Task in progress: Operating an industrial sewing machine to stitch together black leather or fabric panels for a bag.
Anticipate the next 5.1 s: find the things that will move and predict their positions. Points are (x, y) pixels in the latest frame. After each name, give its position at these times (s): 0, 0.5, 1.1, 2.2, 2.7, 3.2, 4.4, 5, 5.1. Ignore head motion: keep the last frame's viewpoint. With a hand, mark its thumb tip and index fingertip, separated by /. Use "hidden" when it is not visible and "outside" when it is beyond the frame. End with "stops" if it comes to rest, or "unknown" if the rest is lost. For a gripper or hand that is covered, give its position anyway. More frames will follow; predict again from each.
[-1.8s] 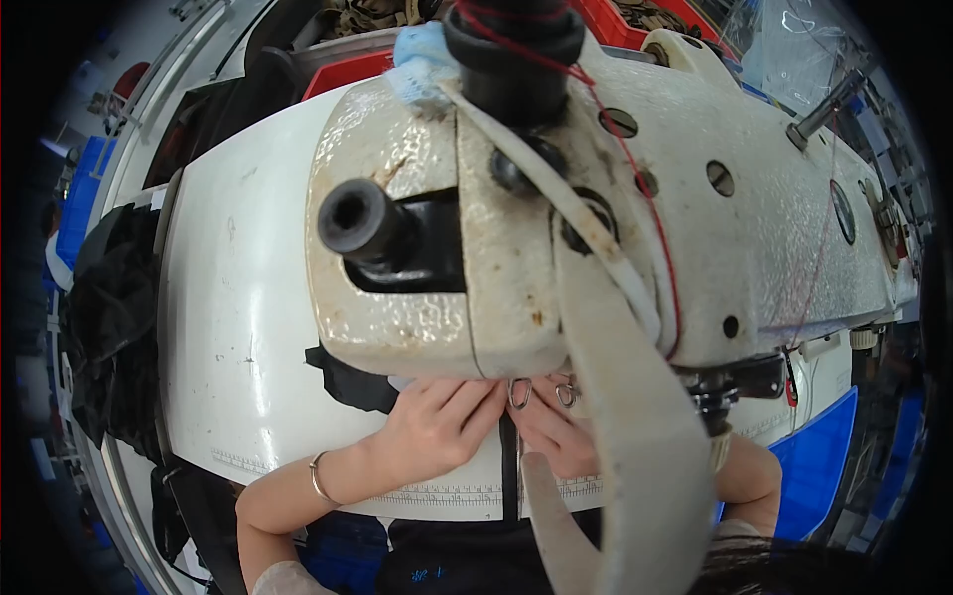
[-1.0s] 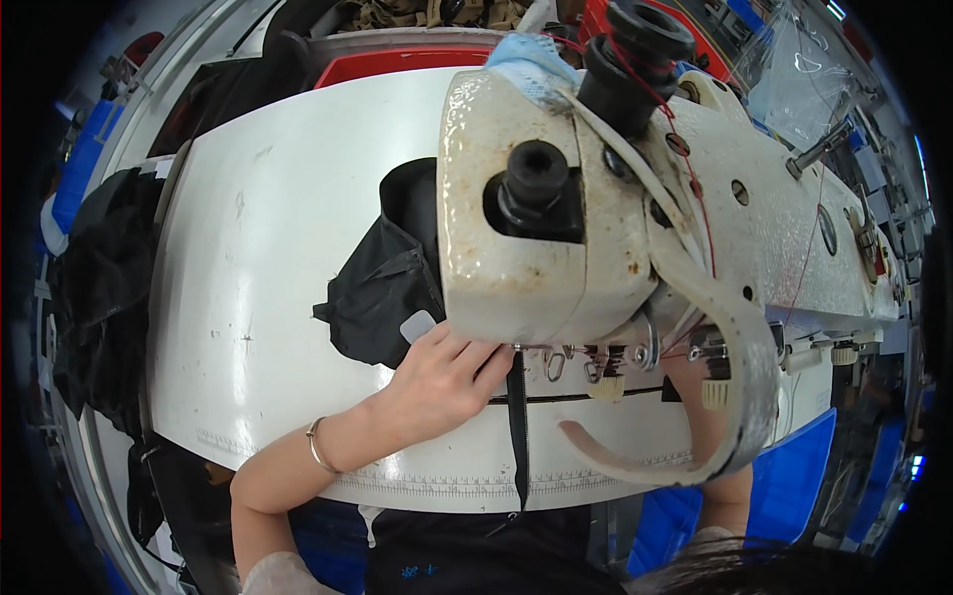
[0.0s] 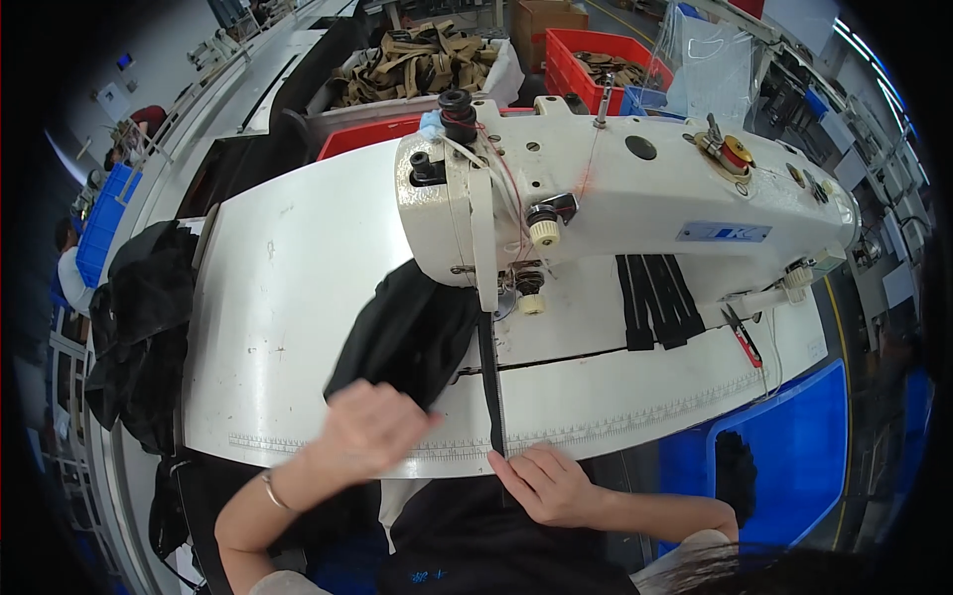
black fabric bag panel: (405, 339) (410, 333) (421, 366) (431, 375) (428, 370) (431, 372) stops
black zipper strip: (490, 379) (498, 386) (493, 375) (496, 397) stops
left hand: (422, 414)/(405, 423) (429, 449)/(421, 439) (448, 462)/(455, 449) (466, 480)/(483, 456) (450, 470)/(466, 451) (453, 474)/(471, 451) (473, 476)/(488, 456) stops
right hand: (519, 483)/(498, 457) (532, 494)/(509, 464) (526, 489)/(510, 464) (521, 498)/(511, 475) stops

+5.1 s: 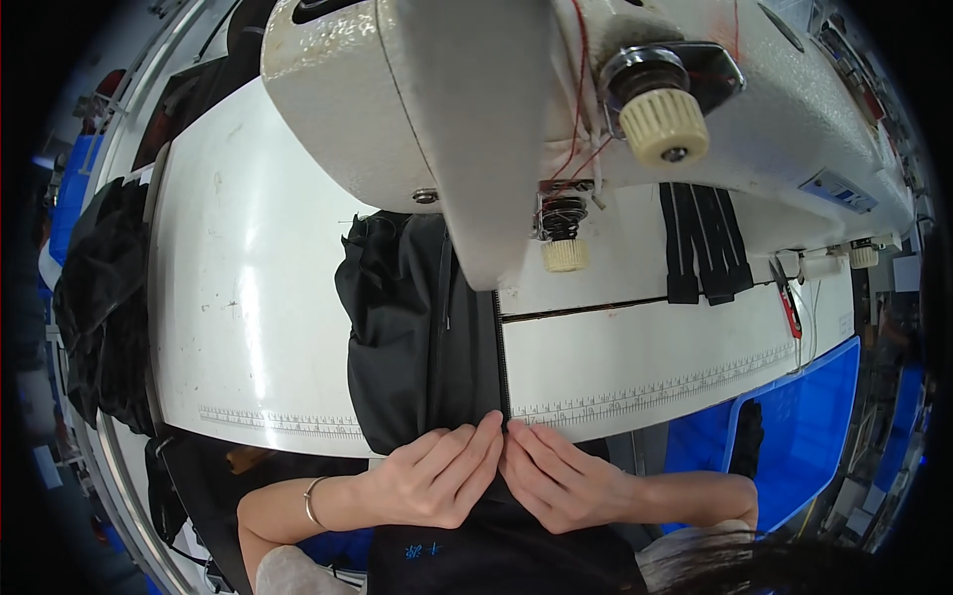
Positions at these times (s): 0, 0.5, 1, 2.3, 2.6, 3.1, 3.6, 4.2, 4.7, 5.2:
black fabric bag panel: (420, 324) (419, 326) (419, 334) hidden hidden hidden (355, 281) (344, 176) (357, 276) (269, 303)
black zipper strip: (502, 350) (501, 351) (498, 348) (486, 339) (493, 336) (506, 330) (519, 324) (574, 382) (470, 420) (443, 352)
left hand: (469, 451)/(484, 431) (468, 452)/(485, 430) (468, 455)/(488, 432) (428, 295)/(443, 266) (437, 333)/(461, 298) (433, 339)/(460, 310) (441, 318)/(466, 287) (439, 280)/(445, 261) (425, 380)/(445, 359) (365, 319)/(364, 286)
right hand: (529, 479)/(517, 450) (530, 481)/(516, 451) (534, 485)/(518, 456) (523, 343)/(509, 329) (543, 336)/(538, 331) (528, 338)/(526, 328) (519, 315)/(527, 285) (533, 276)/(523, 263) (491, 445)/(472, 437) (431, 263)/(426, 273)

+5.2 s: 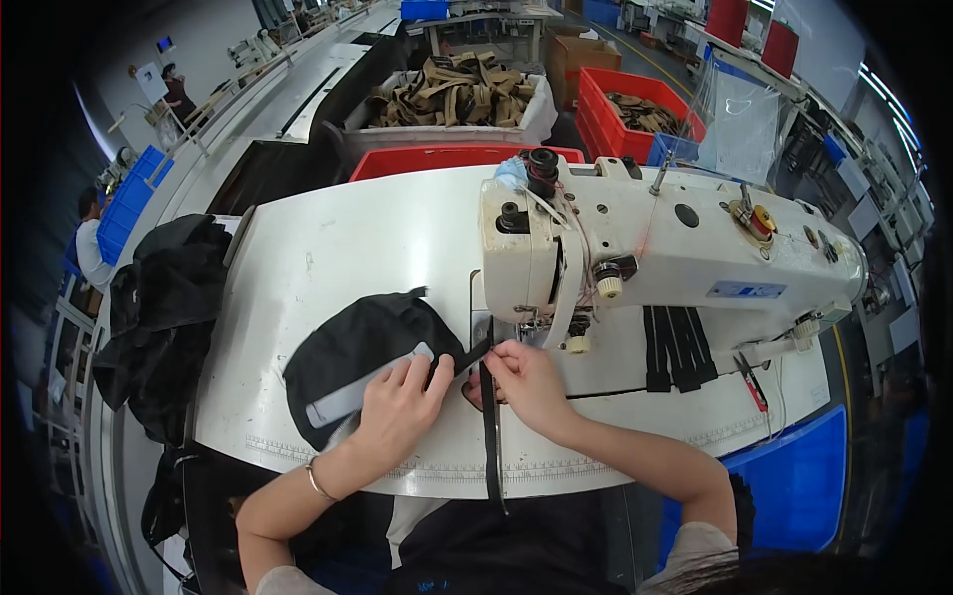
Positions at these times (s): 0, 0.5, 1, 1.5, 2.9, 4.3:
black fabric bag panel: (365, 361) (364, 369) (371, 353) (390, 340) (399, 334) (374, 365)
black zipper strip: (490, 416) (493, 427) (496, 415) (515, 429) (528, 449) hidden
left hand: (434, 388)/(442, 364) (478, 382)/(480, 350) (482, 339)/(495, 318) (501, 324)/(515, 298) (377, 268)/(379, 254) (473, 403)/(486, 385)
right hand: (486, 357)/(478, 365) (491, 385)/(479, 377) (522, 407)/(505, 390) (545, 402)/(527, 384) (446, 392)/(446, 377) (538, 417)/(534, 407)

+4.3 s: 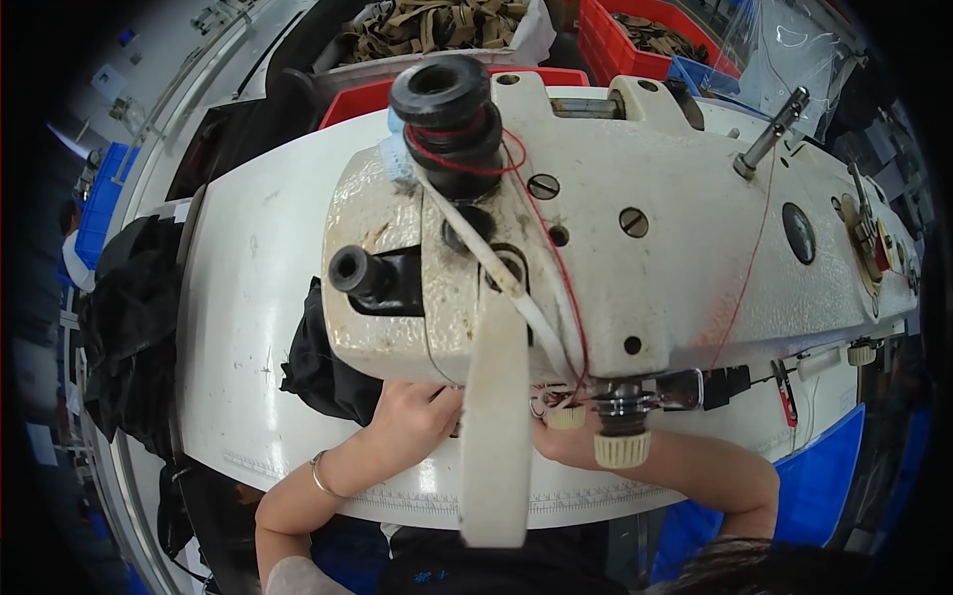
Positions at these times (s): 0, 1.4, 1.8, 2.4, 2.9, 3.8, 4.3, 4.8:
black fabric bag panel: (328, 372) (333, 407) (335, 402) (317, 375) (332, 352) (343, 346) (341, 339) (344, 332)
black zipper strip: hidden (502, 471) (497, 469) (490, 468) (495, 454) (499, 458) (494, 449) (493, 440)
left hand: (449, 404)/(463, 385) (467, 399)/(475, 370) (470, 421)/(480, 393) (448, 400)/(465, 370) (469, 399)/(488, 381) (475, 407)/(491, 384) (469, 394)/(480, 375) (449, 385)/(460, 361)
right hand: (527, 422)/(522, 412) (538, 435)/(542, 428) (530, 430)/(526, 422) (515, 418)/(510, 389) (526, 414)/(512, 389) (521, 426)/(497, 396) (528, 406)/(507, 387) (557, 406)/(553, 396)

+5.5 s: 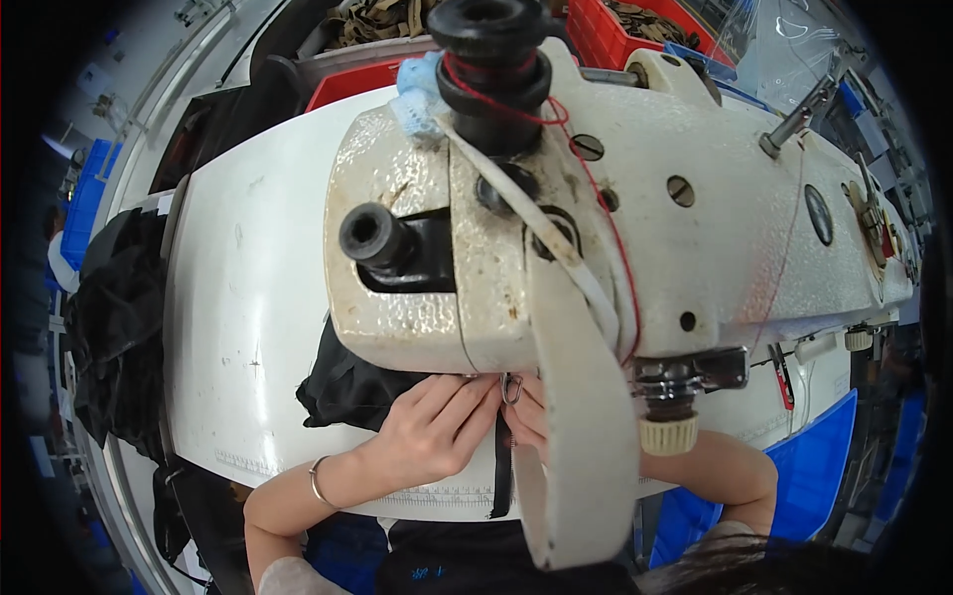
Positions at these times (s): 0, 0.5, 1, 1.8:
black fabric bag panel: (350, 387) (354, 393) (354, 348) (427, 397)
black zipper strip: (502, 454) (501, 457) (502, 423) (512, 410)
left hand: (474, 419)/(492, 387) (479, 422)/(499, 394) (470, 381)/(500, 361) (458, 516)/(466, 498)
right hand: (538, 428)/(528, 415) (540, 430)/(534, 414) (536, 401)/(526, 392) (537, 497)/(526, 476)

